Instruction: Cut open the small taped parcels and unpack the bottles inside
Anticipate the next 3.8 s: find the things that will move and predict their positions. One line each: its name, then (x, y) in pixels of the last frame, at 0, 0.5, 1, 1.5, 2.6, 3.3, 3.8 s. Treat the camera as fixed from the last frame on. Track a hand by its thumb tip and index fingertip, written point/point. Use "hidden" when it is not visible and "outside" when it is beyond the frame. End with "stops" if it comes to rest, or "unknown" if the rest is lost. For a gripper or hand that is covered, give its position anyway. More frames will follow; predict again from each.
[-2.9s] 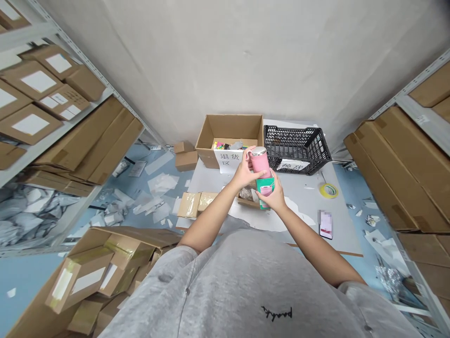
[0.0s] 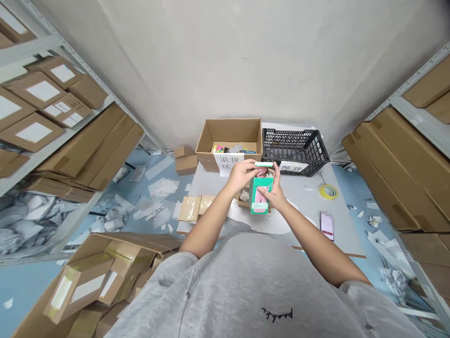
green product box: (261, 194) (259, 199) (262, 197) (261, 195) (274, 182) (290, 135) (275, 149)
left hand: (263, 169)/(261, 172) (261, 175)/(256, 170) (262, 176)/(268, 173) (265, 180)/(271, 174) (271, 170)/(270, 161) (292, 135)/(288, 122) (275, 151)/(275, 146)
right hand: (258, 188)/(274, 163) (256, 191)/(268, 166) (259, 189)/(265, 172) (258, 186)/(266, 169) (281, 169)/(283, 163) (293, 134)/(293, 125) (273, 153)/(273, 144)

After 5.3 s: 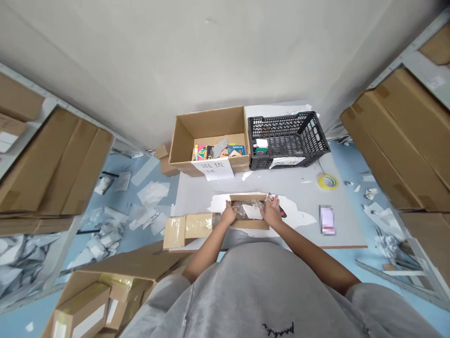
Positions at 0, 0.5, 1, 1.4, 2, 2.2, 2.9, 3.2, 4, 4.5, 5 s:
open cardboard box with plastic padding: (249, 211) (267, 214) (362, 196) (387, 169) hidden hidden hidden hidden hidden hidden hidden
long taped cardboard parcel: (200, 226) (200, 226) (200, 226) (200, 226) (202, 226) (199, 225) (236, 212) (244, 208) (241, 210) (243, 207) (243, 206)
red and black utility knife: (282, 212) (282, 212) (282, 212) (282, 212) (282, 212) (282, 212) (282, 212) (282, 212) (271, 199) (271, 201) (247, 206)
left hand: (235, 207)/(228, 202) (251, 203)/(249, 205) (338, 177)/(331, 172) (294, 189)/(295, 182) (199, 235)/(188, 222) (193, 243)/(186, 219) (233, 225)/(233, 198) (246, 225)/(242, 196) (238, 216)/(222, 204) (238, 211)/(227, 207) unknown
right hand: (261, 210)/(269, 197) (283, 222)/(290, 214) (375, 215)/(383, 217) (327, 200)/(322, 191) (221, 231)/(217, 215) (211, 242)/(205, 215) (242, 228)/(243, 200) (249, 224)/(254, 196) (266, 207)/(267, 197) (273, 208)/(273, 202) (247, 210)/(243, 205)

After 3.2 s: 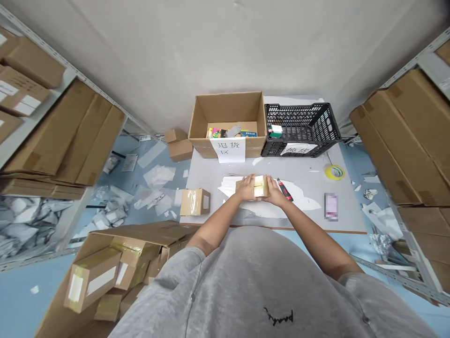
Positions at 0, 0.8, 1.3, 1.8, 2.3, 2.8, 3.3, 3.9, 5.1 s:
red and black utility knife: (285, 191) (280, 184) (278, 187) (257, 187) (249, 187) (249, 187) (249, 187) (250, 186) (277, 188)
left hand: (258, 201)/(256, 175) (250, 194)/(234, 183) (249, 190)/(239, 186) unknown
right hand: (261, 200)/(267, 176) (275, 188)/(277, 180) (281, 192)/(281, 187) (259, 188)/(255, 184) (250, 190)/(245, 186) (250, 190)/(245, 186) (251, 190)/(246, 186) (255, 190)/(249, 187) (286, 194)/(276, 189)

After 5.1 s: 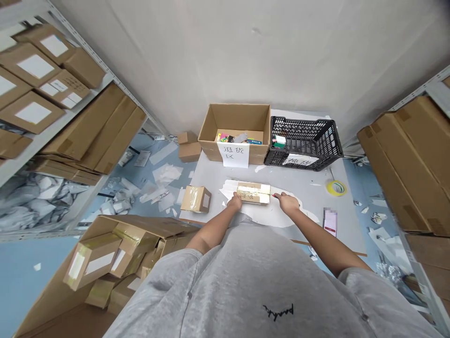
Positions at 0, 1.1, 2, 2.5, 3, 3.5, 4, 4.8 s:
red and black utility knife: (276, 196) (271, 195) (272, 193) (270, 197) (266, 197) stops
left hand: (240, 194)/(238, 196) (243, 193)/(237, 182) (261, 189)/(262, 179) (261, 187)/(263, 179) (262, 185)/(263, 179) (263, 187)/(263, 180) (263, 186)/(262, 179) (264, 189)/(263, 179)
right hand: (284, 202)/(275, 196) (264, 193)/(268, 191) (265, 194)/(269, 191) (268, 192)/(268, 192) (266, 191)/(265, 192) (265, 191)/(265, 192) (264, 192)/(263, 193) (267, 189)/(265, 192)

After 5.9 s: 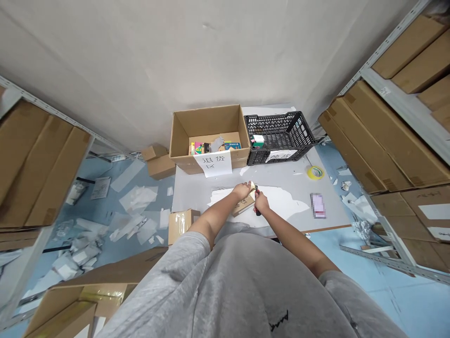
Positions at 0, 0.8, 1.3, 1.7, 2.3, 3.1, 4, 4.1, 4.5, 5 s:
red and black utility knife: (257, 201) (259, 201) (257, 201) (256, 201) (256, 202) (255, 199) (264, 189) (263, 189) (262, 189) (263, 197)

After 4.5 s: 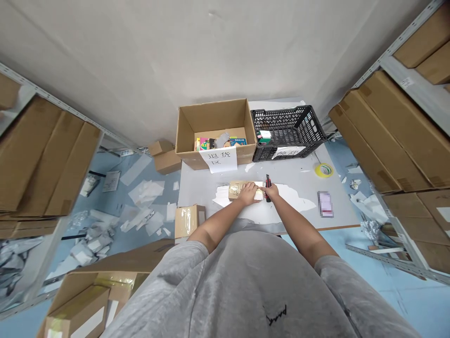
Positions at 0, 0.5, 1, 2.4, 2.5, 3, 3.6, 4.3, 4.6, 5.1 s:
red and black utility knife: (268, 187) (269, 194) (270, 202) (262, 197) (263, 196) (269, 190) (267, 194) (268, 195) (263, 202) (263, 202)
left hand: (259, 202)/(258, 190) (260, 203)/(258, 192) (262, 202)/(259, 191) (250, 186)/(246, 175) (251, 192)/(251, 178) (249, 194)/(237, 185) (252, 195)/(250, 185) (254, 195)/(259, 186) (252, 192)/(257, 185) (258, 192)/(257, 185)

